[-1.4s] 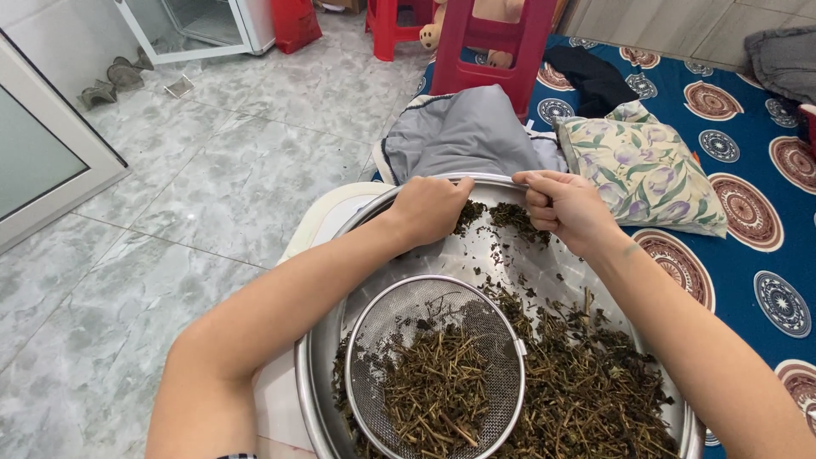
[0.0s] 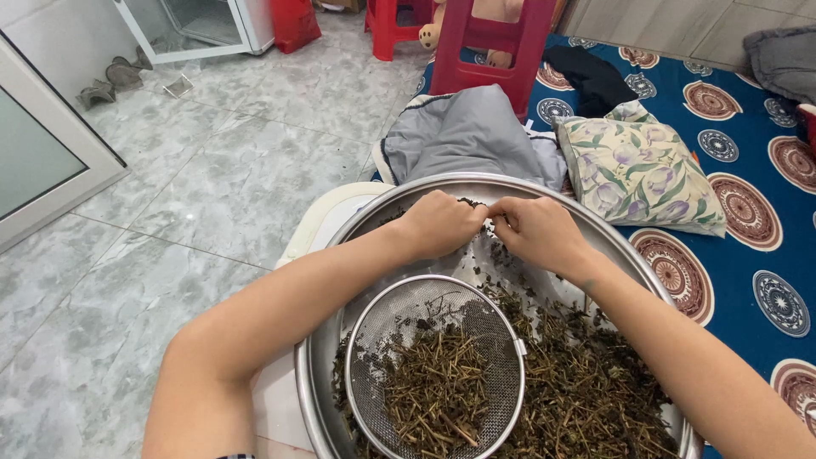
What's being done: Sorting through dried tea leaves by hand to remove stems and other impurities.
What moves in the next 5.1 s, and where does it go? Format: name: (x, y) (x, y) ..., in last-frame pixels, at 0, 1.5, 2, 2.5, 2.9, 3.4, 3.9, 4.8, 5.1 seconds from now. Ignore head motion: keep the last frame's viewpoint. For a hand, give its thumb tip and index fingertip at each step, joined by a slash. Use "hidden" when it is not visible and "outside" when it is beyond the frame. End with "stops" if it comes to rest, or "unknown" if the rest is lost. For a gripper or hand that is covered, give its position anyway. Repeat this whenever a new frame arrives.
small pile of dark tea leaves: (486, 219) (463, 213) (466, 213) (467, 217) (463, 228) (463, 216) (463, 217) (478, 218) (476, 219)
left hand: (468, 221)/(468, 219) (449, 173)/(448, 180) (453, 180)/(453, 190) (474, 187)/(476, 198) (482, 177)/(474, 211) (469, 166)/(446, 191) (466, 167)/(449, 192) (470, 218)/(474, 213) (459, 214)/(463, 211)
right hand: (498, 223)/(491, 219) (492, 225)/(478, 218) (489, 230)/(490, 230) (497, 204)/(498, 198) (483, 205)/(482, 200) (495, 223)/(496, 221) (489, 226)/(479, 218) (495, 227)/(483, 219) (492, 232)/(477, 221)

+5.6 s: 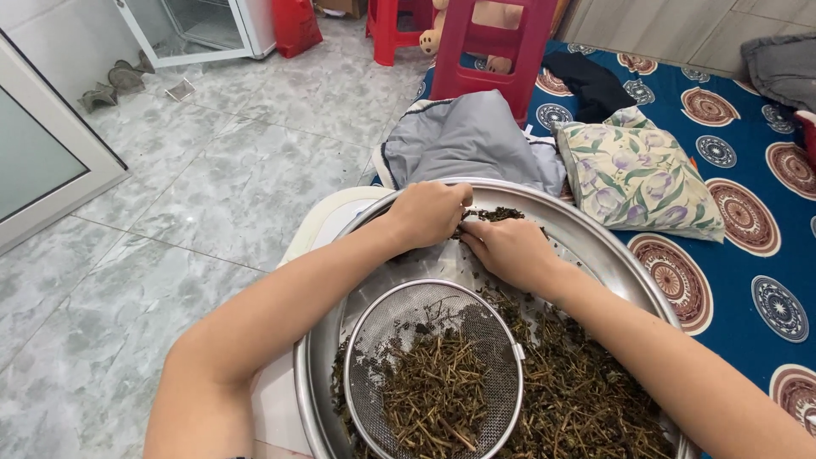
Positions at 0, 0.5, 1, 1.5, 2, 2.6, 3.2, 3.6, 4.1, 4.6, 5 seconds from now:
small pile of dark tea leaves: (485, 217) (468, 230) (461, 229) (485, 231) (489, 219) (483, 228) (461, 219) (465, 221) stops
left hand: (461, 207)/(462, 203) (466, 202)/(466, 197) (481, 196)/(475, 220) (480, 212)/(471, 218) (459, 229)/(473, 232) (480, 210)/(476, 218) (469, 175)/(455, 205) (452, 218)/(444, 211) (456, 200)/(453, 200) (456, 200)/(457, 201) (454, 204)/(460, 203)
right hand: (468, 237)/(466, 227) (479, 225)/(483, 220) (468, 218)/(469, 211) (501, 221)/(495, 214) (500, 241)/(502, 235) (494, 225)/(501, 219) (491, 206)/(482, 201) (490, 218)/(487, 217) (487, 228)/(482, 226) (478, 229)/(470, 221) (482, 225)/(488, 220)

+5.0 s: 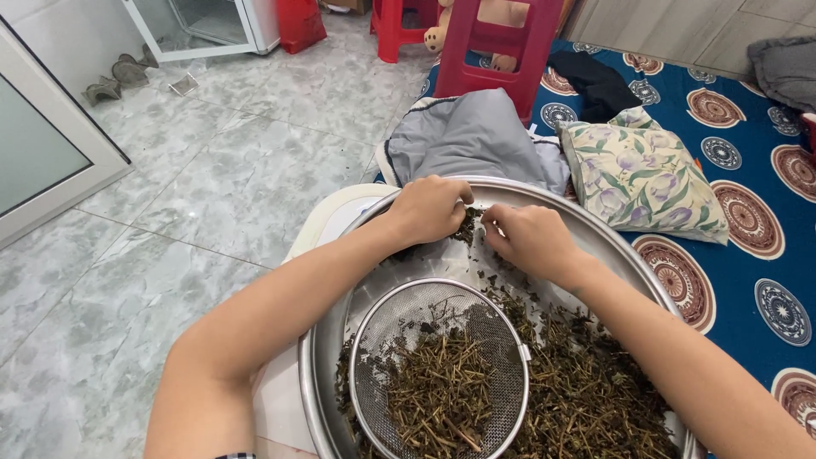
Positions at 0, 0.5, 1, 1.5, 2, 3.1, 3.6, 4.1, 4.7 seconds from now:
small pile of dark tea leaves: (472, 224) (499, 224) (507, 224) (484, 220) (484, 222) (480, 224) (477, 221) (484, 219) (501, 223)
left hand: (460, 203)/(466, 202) (464, 216)/(481, 215) (481, 240)/(490, 246) (455, 229)/(455, 216) (454, 218)/(467, 211) (451, 216)/(457, 213) (455, 204)/(460, 195) (452, 209)/(470, 201) (463, 221)/(482, 217)
right hand: (487, 224)/(493, 220) (575, 167)/(561, 174) (532, 182)/(534, 198) (493, 239)/(487, 233) (505, 225)/(496, 213) (503, 223)/(493, 217) (497, 230)/(488, 225) (490, 239)/(489, 232) (544, 180)/(549, 194)

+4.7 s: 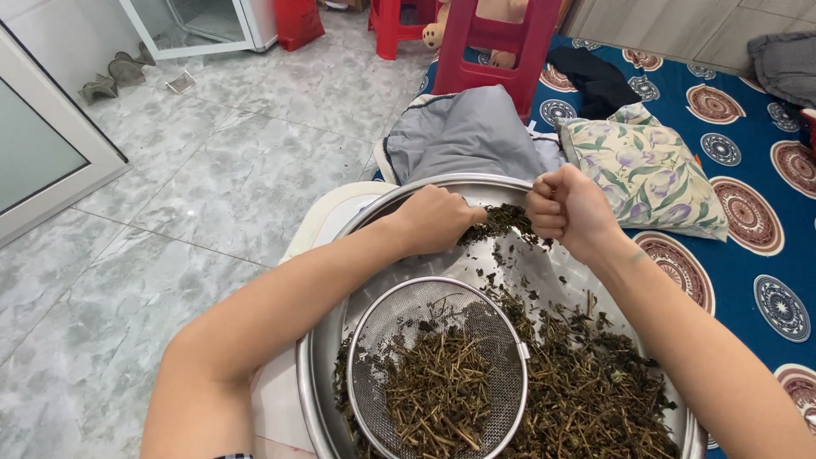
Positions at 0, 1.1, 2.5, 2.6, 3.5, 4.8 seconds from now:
small pile of dark tea leaves: (500, 221) (498, 224) (495, 223) (498, 221) (477, 225) (482, 231)
left hand: (461, 219)/(480, 215) (457, 160)/(454, 174) (476, 234)/(477, 221) (472, 239)/(478, 224) (452, 217)/(466, 208) (455, 217)/(466, 218)
right hand: (543, 177)/(548, 191) (560, 165)/(554, 184) (503, 217)/(504, 210) (503, 228)/(502, 210) (497, 228)/(491, 214) (507, 218)/(497, 216)

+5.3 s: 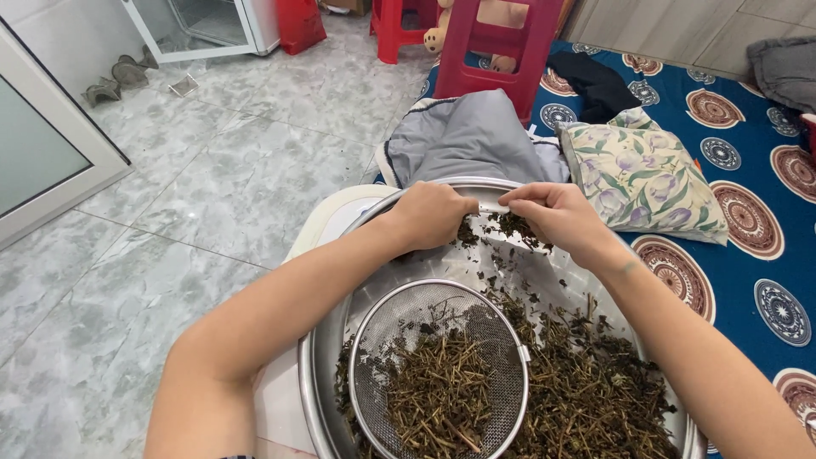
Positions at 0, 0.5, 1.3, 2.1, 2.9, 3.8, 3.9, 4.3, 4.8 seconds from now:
small pile of dark tea leaves: (500, 227) (491, 227) (471, 228) (523, 220) (523, 220) (502, 226) (499, 228) (487, 227) (501, 228)
left hand: (457, 212)/(472, 209) (468, 228)/(474, 237) (457, 203)/(460, 212) (470, 206)/(476, 200) (456, 221)/(467, 218) (466, 226)/(487, 226) (461, 223)/(483, 221) (462, 213)/(473, 212) (464, 222)/(483, 220)
right hand: (514, 207)/(501, 201) (505, 218)/(487, 206) (486, 227)/(485, 222) (564, 151)/(561, 165) (532, 189)/(514, 186) (514, 223)/(505, 215) (511, 226)/(501, 216) (499, 227)/(498, 224) (517, 214)/(513, 215)

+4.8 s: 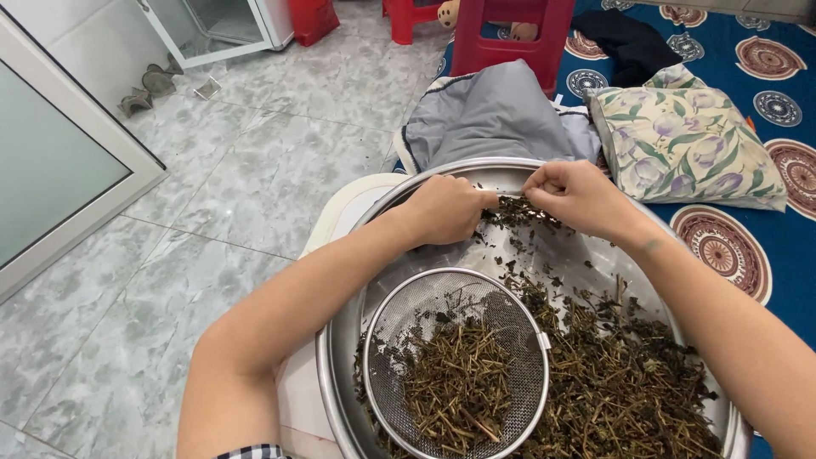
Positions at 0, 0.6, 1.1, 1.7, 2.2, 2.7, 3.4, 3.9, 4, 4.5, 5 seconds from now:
left hand: (476, 207)/(498, 204) (476, 204)/(499, 191) (479, 200)/(490, 192) (478, 201)/(489, 192) (481, 212)/(513, 206) (473, 205)/(491, 196) (486, 195)/(496, 174) (504, 197)/(498, 187) (503, 186)/(495, 179) (463, 157)/(473, 165) (484, 176)/(499, 187)
right hand: (532, 196)/(528, 197) (521, 208)/(524, 203) (524, 198)/(522, 197) (517, 199)/(518, 195) (546, 159)/(539, 172) (531, 210)/(526, 204) (526, 188)/(519, 194) (514, 195)/(512, 203) (518, 203)/(515, 205) (528, 205)/(518, 204) (523, 190)/(524, 184)

